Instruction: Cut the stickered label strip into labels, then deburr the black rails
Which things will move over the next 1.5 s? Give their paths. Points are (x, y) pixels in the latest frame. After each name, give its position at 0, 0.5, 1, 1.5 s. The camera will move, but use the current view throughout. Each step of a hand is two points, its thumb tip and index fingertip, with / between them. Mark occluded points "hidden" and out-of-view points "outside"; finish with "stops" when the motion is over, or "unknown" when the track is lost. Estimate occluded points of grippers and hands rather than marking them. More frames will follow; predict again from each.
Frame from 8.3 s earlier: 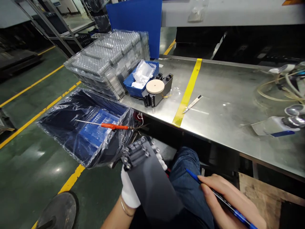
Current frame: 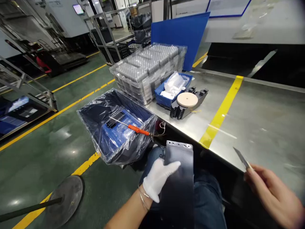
black plastic rail: (178, 181) (176, 179) (174, 177) (172, 175)
white-handled craft knife: (247, 165) (223, 190) (239, 222) outside
right hand: (246, 170)/(242, 169) (218, 197)/(214, 185) (229, 219)/(221, 216) outside

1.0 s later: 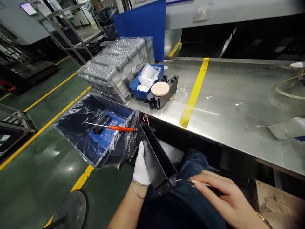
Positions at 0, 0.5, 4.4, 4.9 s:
black plastic rail: (155, 163) (154, 162) (165, 191) (165, 188)
white-handled craft knife: (193, 182) (181, 202) (183, 171) (171, 168)
right hand: (197, 183)/(191, 182) (188, 200)/(187, 207) (197, 186)/(188, 176) (183, 178)/(176, 168)

